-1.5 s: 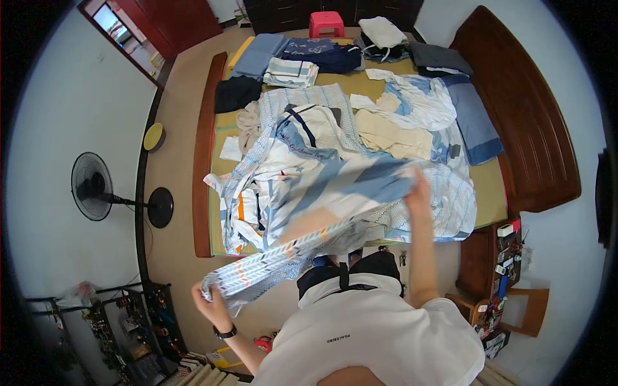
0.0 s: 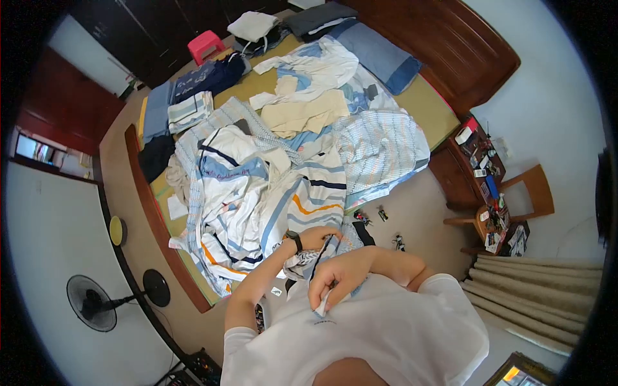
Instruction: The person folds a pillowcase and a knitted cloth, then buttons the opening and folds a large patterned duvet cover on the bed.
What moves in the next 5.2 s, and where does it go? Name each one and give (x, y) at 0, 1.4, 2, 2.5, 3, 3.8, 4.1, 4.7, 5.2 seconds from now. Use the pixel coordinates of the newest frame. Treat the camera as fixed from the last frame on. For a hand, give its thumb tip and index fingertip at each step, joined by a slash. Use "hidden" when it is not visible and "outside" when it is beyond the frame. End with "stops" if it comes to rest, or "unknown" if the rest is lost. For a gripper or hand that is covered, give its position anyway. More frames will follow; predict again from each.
large patterned duvet cover: (285, 198) (301, 153) (261, 202) (251, 196) (262, 202) (261, 216) (284, 178) (250, 193) (244, 215)
left hand: (322, 240)/(339, 237) (234, 214)/(227, 207) (289, 274)/(295, 271) (203, 276)/(192, 267) (248, 295)/(230, 289) (102, 383)/(102, 380) (188, 301)/(189, 298) (291, 226)/(291, 221) (194, 238)/(193, 235)
right hand: (331, 312)/(320, 312) (505, 189)/(506, 187) (309, 194)/(300, 207) (320, 143)/(315, 138) (372, 164)/(363, 158) (467, 88)/(472, 79) (302, 274)/(280, 276) (378, 176)/(366, 166) (499, 78)/(491, 60)

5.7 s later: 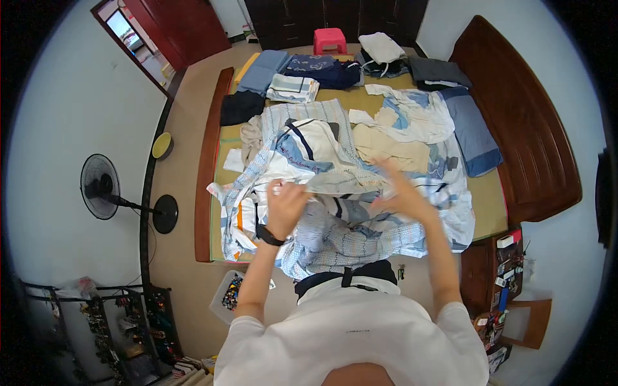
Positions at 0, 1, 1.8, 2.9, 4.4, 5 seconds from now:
large patterned duvet cover: (314, 203) (319, 192) (290, 198) (274, 201) (300, 196) (303, 204)
left hand: (301, 201)/(306, 197) (316, 235)/(322, 231) (332, 234)/(331, 227) (331, 219)/(323, 217) unknown
right hand: (393, 197)/(393, 164) (349, 212)/(339, 217) (342, 221)/(338, 220) (343, 232)/(335, 217) (389, 241)/(387, 236) (436, 215)/(433, 214)

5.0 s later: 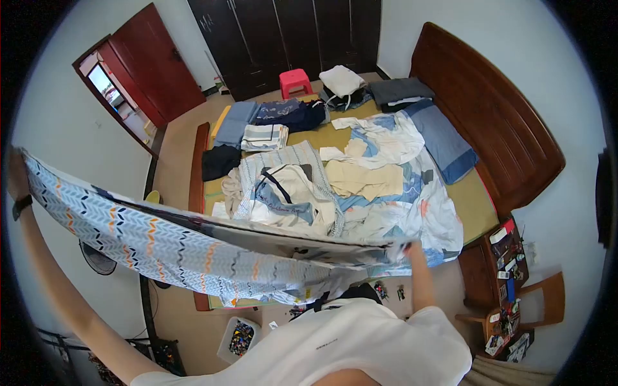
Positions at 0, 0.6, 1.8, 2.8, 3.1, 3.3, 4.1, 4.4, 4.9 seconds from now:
large patterned duvet cover: (261, 246) (322, 234) (237, 71) (285, 172) (300, 214) (304, 226) (295, 236) (287, 233) (277, 222)
right hand: (415, 231)/(412, 231) (440, 260)/(439, 260) (538, 48)/(536, 48) (544, 101)/(540, 99) (510, 173)/(510, 169) (471, 203)/(475, 199) (491, 201)/(494, 201) (482, 188)/(482, 186) (308, 252)/(303, 241)

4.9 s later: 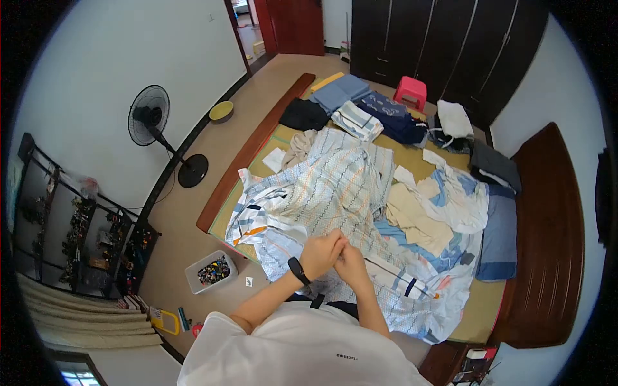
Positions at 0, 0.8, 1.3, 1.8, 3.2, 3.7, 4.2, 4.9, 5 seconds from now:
large patterned duvet cover: (323, 212) (292, 207) (287, 201) (291, 197) (364, 255) (378, 264) (385, 180) (364, 245) (352, 242)
left hand: (342, 243)/(339, 240) (318, 263)/(316, 253) (314, 269)/(311, 265) (307, 266)/(310, 264) (347, 253)/(350, 250) (352, 227)/(354, 225) outside (311, 252)/(311, 254) (310, 256)/(308, 259)
right hand: (331, 258)/(334, 245) (337, 271)/(339, 268) (323, 264)/(324, 260) (337, 263)/(338, 258) unknown

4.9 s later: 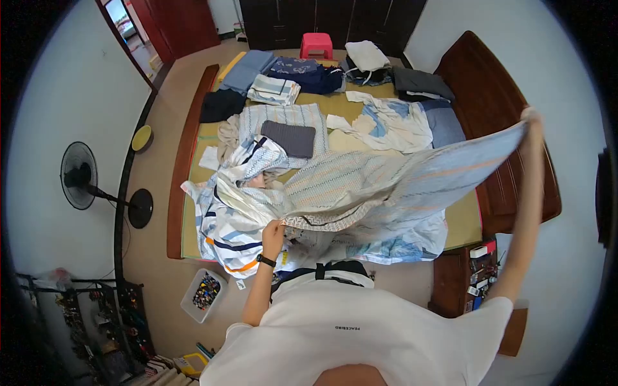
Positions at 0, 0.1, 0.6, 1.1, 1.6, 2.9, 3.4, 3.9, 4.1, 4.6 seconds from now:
large patterned duvet cover: (328, 193) (316, 196) (282, 207) (277, 206) (281, 202) (249, 146) (336, 204) (283, 150) (301, 137) (320, 194)
left hand: (283, 224)/(284, 226) (283, 228)/(283, 232) (300, 252)/(297, 252) (292, 251)/(286, 252) (311, 241)/(307, 240) (103, 131)/(97, 115) (268, 240)/(270, 235) (138, 112)/(137, 105) (121, 125)/(124, 113) (170, 208)/(170, 207)
right hand: (532, 115)/(528, 110) (476, 131)/(470, 131) (308, 248)/(303, 240) (308, 237)/(308, 234) (332, 229)/(329, 221) (525, 110)/(522, 107) (542, 116)/(545, 111) (554, 134)/(556, 132) (562, 150)/(563, 150) (541, 142)/(544, 143)

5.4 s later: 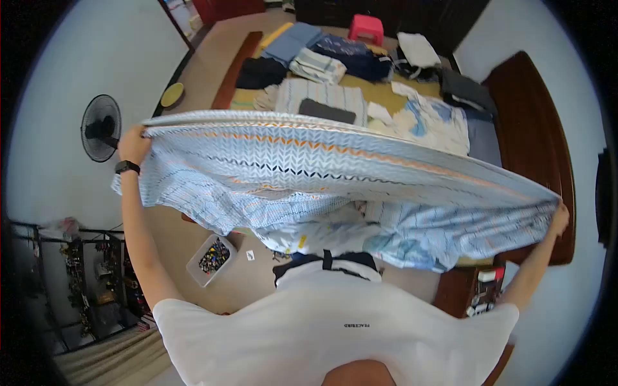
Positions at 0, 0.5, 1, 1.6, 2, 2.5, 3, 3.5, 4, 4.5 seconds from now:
large patterned duvet cover: (328, 179) (331, 201) (317, 203) (320, 207) (321, 206) (331, 204) (321, 211) (342, 200) (350, 205) (339, 203)
left hand: (146, 138)/(142, 133) (304, 233)/(301, 230) (286, 247)/(284, 239) (263, 240)/(264, 237) (310, 240)/(314, 239) (316, 228)/(320, 224) (203, 181)/(205, 180) (240, 218)/(236, 216) (333, 220)/(334, 216) (333, 233)/(333, 226)
right hand: (560, 200)/(560, 206) (341, 231)/(344, 215) (318, 237)/(315, 228) (338, 237)/(334, 226) (344, 239)/(339, 228) (350, 242)/(343, 232) (428, 207)/(427, 202) (411, 259)/(409, 256) (352, 221)/(351, 216) (343, 227)/(339, 221)

